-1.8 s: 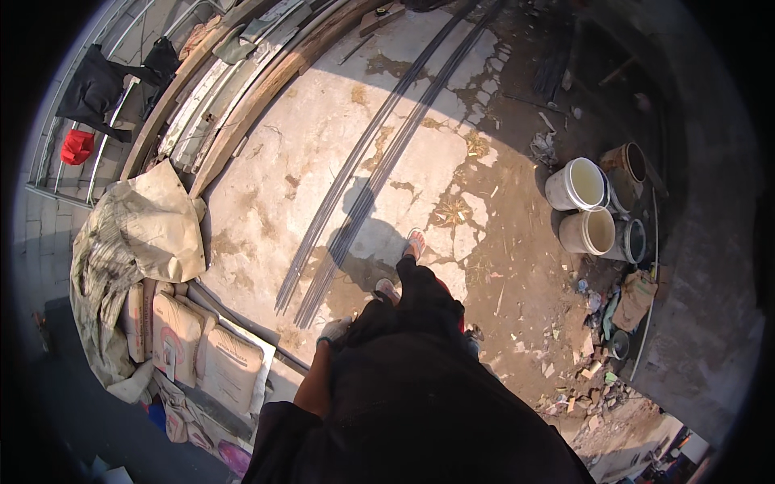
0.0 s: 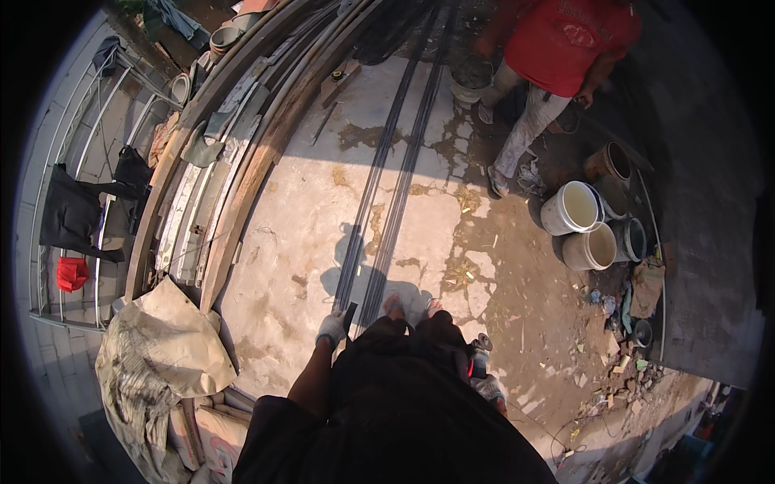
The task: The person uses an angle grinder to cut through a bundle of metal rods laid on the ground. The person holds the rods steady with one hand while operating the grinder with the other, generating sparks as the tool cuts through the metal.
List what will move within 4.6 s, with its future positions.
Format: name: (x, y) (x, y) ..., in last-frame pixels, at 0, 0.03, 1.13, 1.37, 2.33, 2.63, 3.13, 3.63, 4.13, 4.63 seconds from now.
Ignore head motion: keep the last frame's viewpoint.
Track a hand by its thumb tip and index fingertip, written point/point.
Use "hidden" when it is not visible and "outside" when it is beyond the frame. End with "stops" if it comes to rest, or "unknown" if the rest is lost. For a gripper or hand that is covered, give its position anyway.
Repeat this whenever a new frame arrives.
blue angle grinder: (481, 361) (478, 359) (453, 216) (517, 186) (515, 86) (507, 86) (482, 104) (460, 95) (440, 114) (416, 157)
left hand: (344, 318)/(345, 318) (344, 321)/(345, 320) (393, 267)/(397, 272) (451, 226)/(449, 227) (522, 107)/(521, 114) (527, 110)/(505, 110) (509, 131)/(492, 127) (486, 106)/(465, 115) (415, 169)/(408, 176) (423, 170)/(424, 173)
right hand: (465, 380)/(473, 379) (467, 380)/(475, 379) (448, 268)/(471, 228) (485, 218)/(514, 200) (526, 86)/(509, 96) (518, 75)/(499, 91) (491, 91)/(480, 112) (458, 86)/(455, 102) (443, 122)/(443, 120) (414, 157)/(418, 162)

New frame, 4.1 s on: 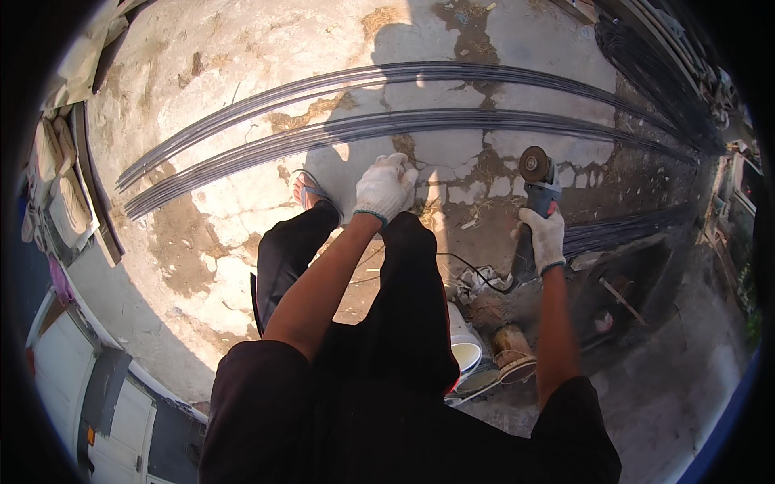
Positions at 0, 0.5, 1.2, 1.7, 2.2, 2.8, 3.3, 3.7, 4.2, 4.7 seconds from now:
blue angle grinder: (539, 202) (457, 144) (462, 143) (465, 149) (465, 141) (437, 128) (430, 123) (431, 123) (444, 127) (434, 126)
left hand: (416, 173)/(402, 160) (436, 164)/(434, 161) (447, 174)/(446, 147) (442, 177)/(444, 149) (444, 177)/(440, 153) (373, 112)/(373, 109) (374, 108)/(374, 107) (376, 109)/(376, 108) (386, 112)/(379, 112) (388, 113)/(377, 114)
right hand: (523, 210)/(528, 207) (454, 142)/(450, 147) (470, 147)/(460, 142) (484, 150)/(465, 143) (451, 143)/(453, 143) (429, 143)/(436, 144) (424, 137)/(432, 133) (425, 137)/(430, 134) (435, 140)/(441, 142) (427, 143)/(434, 141)

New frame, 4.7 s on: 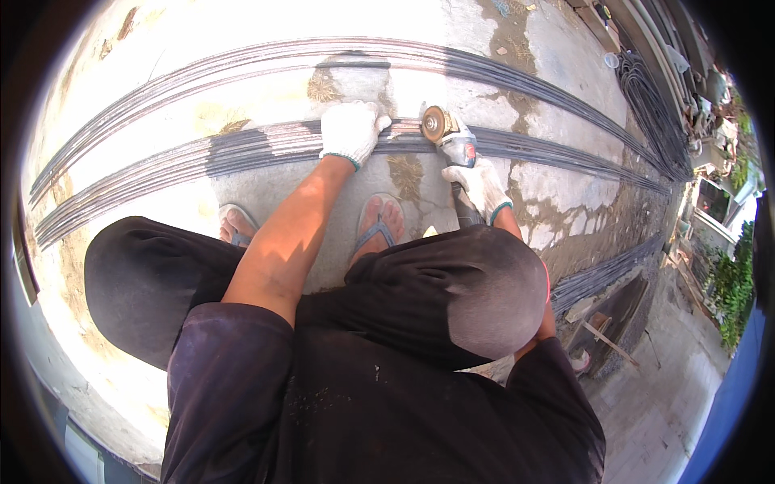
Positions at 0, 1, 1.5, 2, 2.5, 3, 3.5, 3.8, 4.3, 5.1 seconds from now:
bundle of long metal rods: (385, 136) (367, 138) (358, 142) (361, 141) (357, 142) (352, 145) (350, 139) (359, 139) stops
right hand: (446, 174)/(452, 171) (443, 158)/(447, 152) (444, 162)/(452, 157) (446, 164)/(457, 160) (447, 157)/(453, 155) (448, 159)/(454, 161) (446, 164)/(453, 165) (448, 163)/(457, 163) (448, 159)/(455, 160) (446, 159)/(451, 159)

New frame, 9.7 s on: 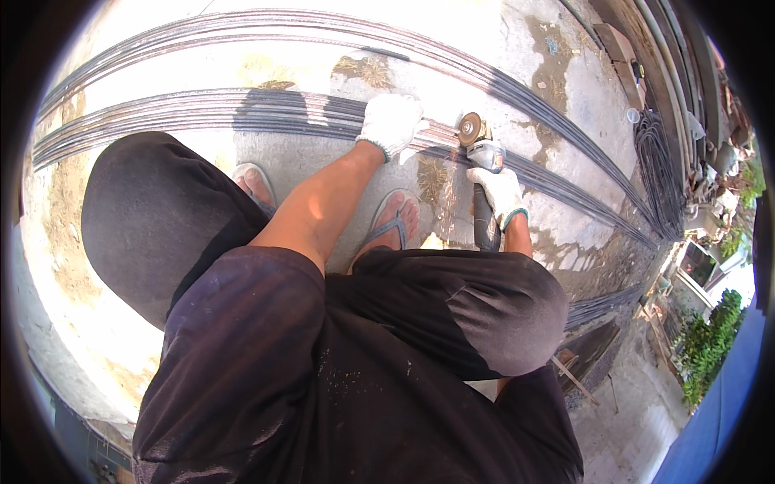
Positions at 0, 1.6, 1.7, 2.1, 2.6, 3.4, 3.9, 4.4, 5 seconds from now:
blue angle grinder: (484, 159) (499, 184) (498, 182) (491, 173) (481, 171) (482, 162) stops
left hand: (426, 124)/(412, 113) (404, 120)/(399, 117) (403, 120)/(399, 117) (408, 117)/(402, 112) (421, 131)/(404, 119) (416, 129)/(403, 121) (411, 122)/(410, 117) stops
right hand: (471, 173)/(479, 175) (483, 193)/(487, 196) (482, 192)/(486, 196) (472, 186)/(477, 189) (465, 185)/(469, 187) (465, 176)/(470, 171) (467, 177)/(477, 174) stops

